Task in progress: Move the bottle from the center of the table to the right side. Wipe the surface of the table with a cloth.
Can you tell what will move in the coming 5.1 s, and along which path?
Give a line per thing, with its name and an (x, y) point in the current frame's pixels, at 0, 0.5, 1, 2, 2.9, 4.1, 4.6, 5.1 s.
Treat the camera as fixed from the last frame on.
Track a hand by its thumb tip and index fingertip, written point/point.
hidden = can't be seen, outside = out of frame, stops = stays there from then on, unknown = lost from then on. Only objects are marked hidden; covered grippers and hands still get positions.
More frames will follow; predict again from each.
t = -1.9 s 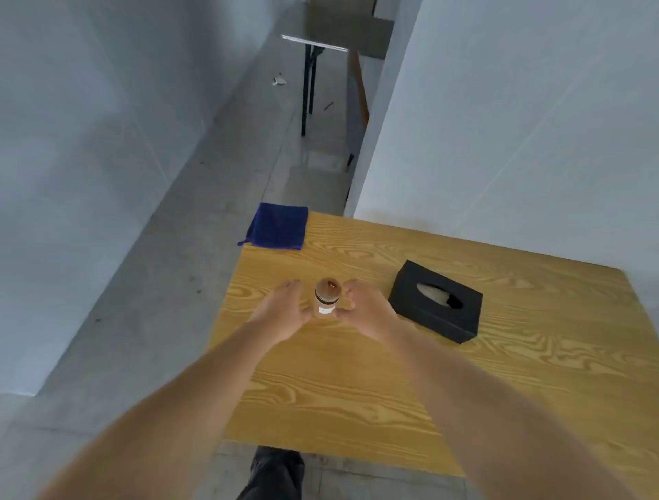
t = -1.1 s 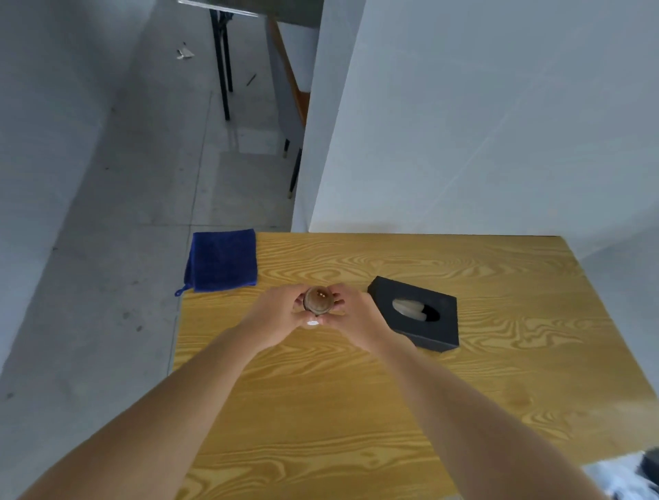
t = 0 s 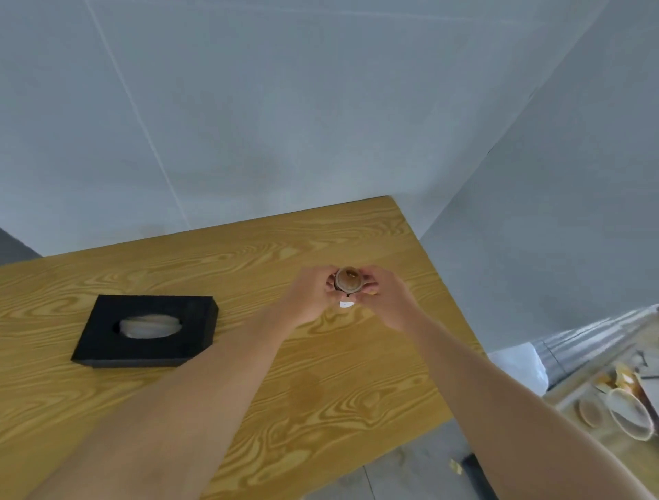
brown bottle with white label: (348, 287) (359, 289) stops
blue cloth: outside outside outside outside outside outside outside (11, 367)
left hand: (343, 298)/(343, 280) (356, 297)/(352, 278) (238, 271)/(218, 243) outside outside outside outside outside
right hand: (347, 299)/(352, 276) (363, 300)/(369, 276) (261, 264)/(278, 222) outside outside outside outside/(20, 418) outside

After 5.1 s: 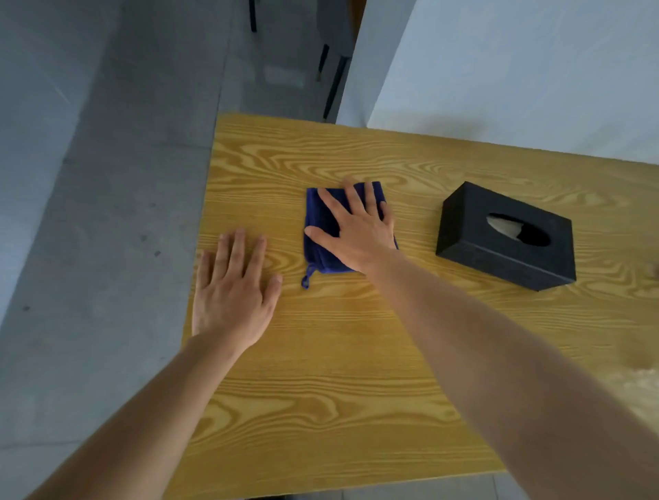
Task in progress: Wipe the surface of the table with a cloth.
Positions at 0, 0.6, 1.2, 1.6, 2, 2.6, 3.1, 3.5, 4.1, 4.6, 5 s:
blue cloth: (347, 228) (359, 307) (409, 446) (488, 442) (416, 284) (454, 367) (510, 463) (648, 413) (587, 354) (536, 410) (540, 483)
left hand: (277, 271)/(256, 233) (287, 349)/(262, 301) (363, 371)/(340, 321) (391, 358)/(365, 313) (382, 357)/(364, 314) (385, 359)/(366, 315) (460, 354)/(432, 314) (471, 357)/(435, 316) (464, 354)/(432, 314) (460, 354)/(433, 315) (470, 352)/(447, 314)
right hand: (309, 226)/(324, 190) (317, 311)/(330, 262) (388, 450)/(382, 397) (502, 418)/(478, 387) (397, 277)/(397, 246) (417, 378)/(421, 324) (495, 477)/(468, 428) outside/(623, 364) (554, 363)/(545, 313) (512, 446)/(486, 384) outside/(493, 473)

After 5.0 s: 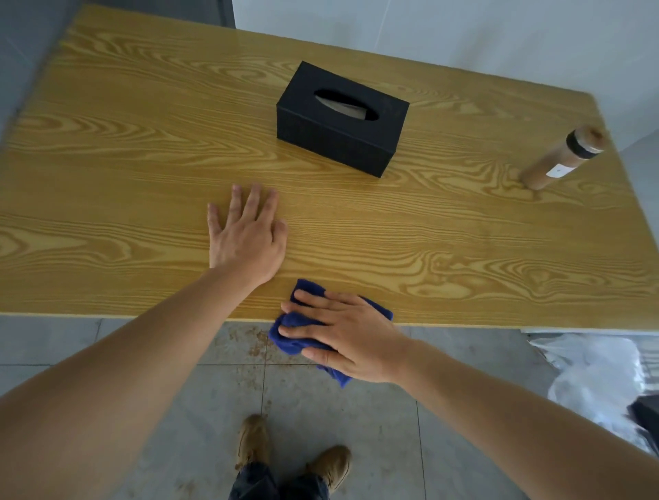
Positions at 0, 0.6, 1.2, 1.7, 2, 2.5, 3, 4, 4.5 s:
blue cloth: (324, 330) (461, 199) (452, 215) (448, 305) (500, 347) (503, 200) (505, 246) (607, 252) (593, 228)
left hand: (280, 215)/(271, 187) (361, 222)/(340, 189) (364, 222)/(343, 188) (384, 218)/(358, 190) (441, 224)/(412, 194) (442, 229)/(414, 197) (440, 229)/(414, 198) (496, 241)/(472, 208) (496, 242)/(473, 208)
right hand: (304, 344)/(283, 322) (455, 189)/(445, 174) (425, 227)/(413, 191) (434, 317)/(408, 291) (490, 329)/(466, 322) (494, 195)/(484, 172) (483, 256)/(466, 221) (608, 241)/(591, 222) (570, 224)/(568, 197)

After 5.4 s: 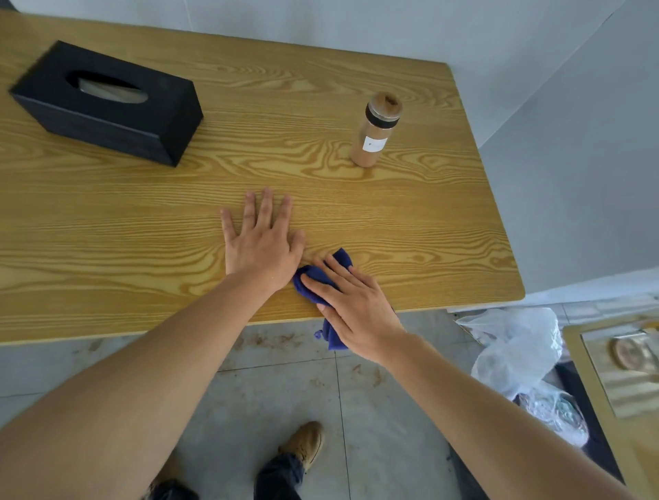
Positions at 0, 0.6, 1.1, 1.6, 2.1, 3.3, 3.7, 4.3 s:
blue cloth: (332, 297) (481, 226) (457, 252) (375, 308) outside outside outside outside
left hand: (299, 226)/(283, 192) (358, 240)/(347, 207) (359, 241)/(346, 207) (343, 254)/(331, 233) outside/(78, 254) outside outside outside
right hand: (322, 299)/(306, 273) (472, 219)/(470, 196) (432, 256)/(435, 219) (370, 309)/(359, 282) outside outside outside outside

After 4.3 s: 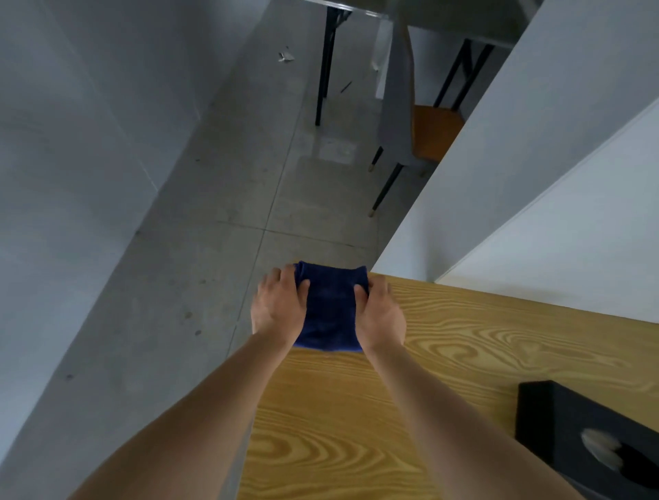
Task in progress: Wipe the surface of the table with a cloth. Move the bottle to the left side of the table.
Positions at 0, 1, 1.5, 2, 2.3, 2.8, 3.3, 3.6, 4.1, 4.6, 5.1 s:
brown bottle with white label: outside outside outside outside outside outside outside outside outside (611, 496) (417, 347)
left hand: (302, 279)/(290, 272) (423, 379)/(398, 380) outside outside outside outside outside outside outside outside/(625, 481) (417, 371)/(417, 336)
right hand: (361, 284)/(370, 287) (443, 397)/(449, 356) outside outside outside outside outside outside outside outside/(629, 482) (434, 365)/(427, 338)

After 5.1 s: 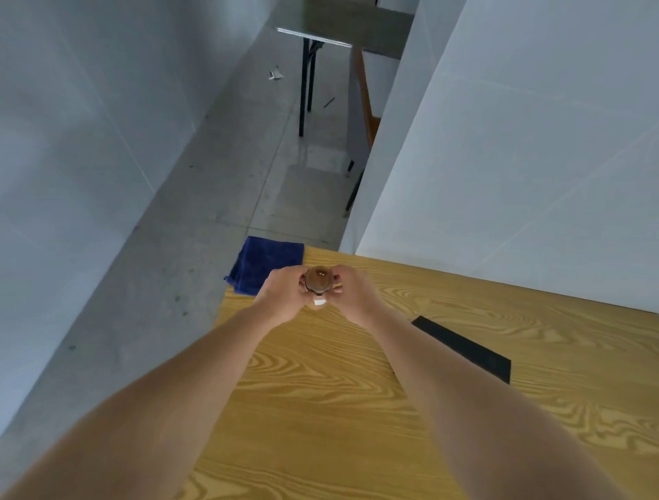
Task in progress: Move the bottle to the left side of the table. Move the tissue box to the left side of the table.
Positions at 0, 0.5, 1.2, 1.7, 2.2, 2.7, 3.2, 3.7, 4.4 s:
black tissue box: (461, 353) (461, 353) (461, 353) (455, 368) (451, 365) (435, 329) (404, 282) (400, 275) (398, 275)
left hand: (314, 299)/(318, 277) (302, 286)/(301, 272) (355, 336)/(339, 310) (438, 385)/(425, 345) (433, 386)/(421, 346) (420, 352)/(402, 316) (389, 299)/(374, 271) (384, 290)/(370, 264) (380, 287)/(370, 265)
right hand: (326, 295)/(325, 279) (316, 287)/(316, 270) (381, 328)/(399, 301) (486, 401)/(513, 371) (476, 410)/(493, 381) (464, 370)/(474, 334) (431, 311)/(438, 281) (424, 302)/(432, 276) (429, 298)/(434, 283)

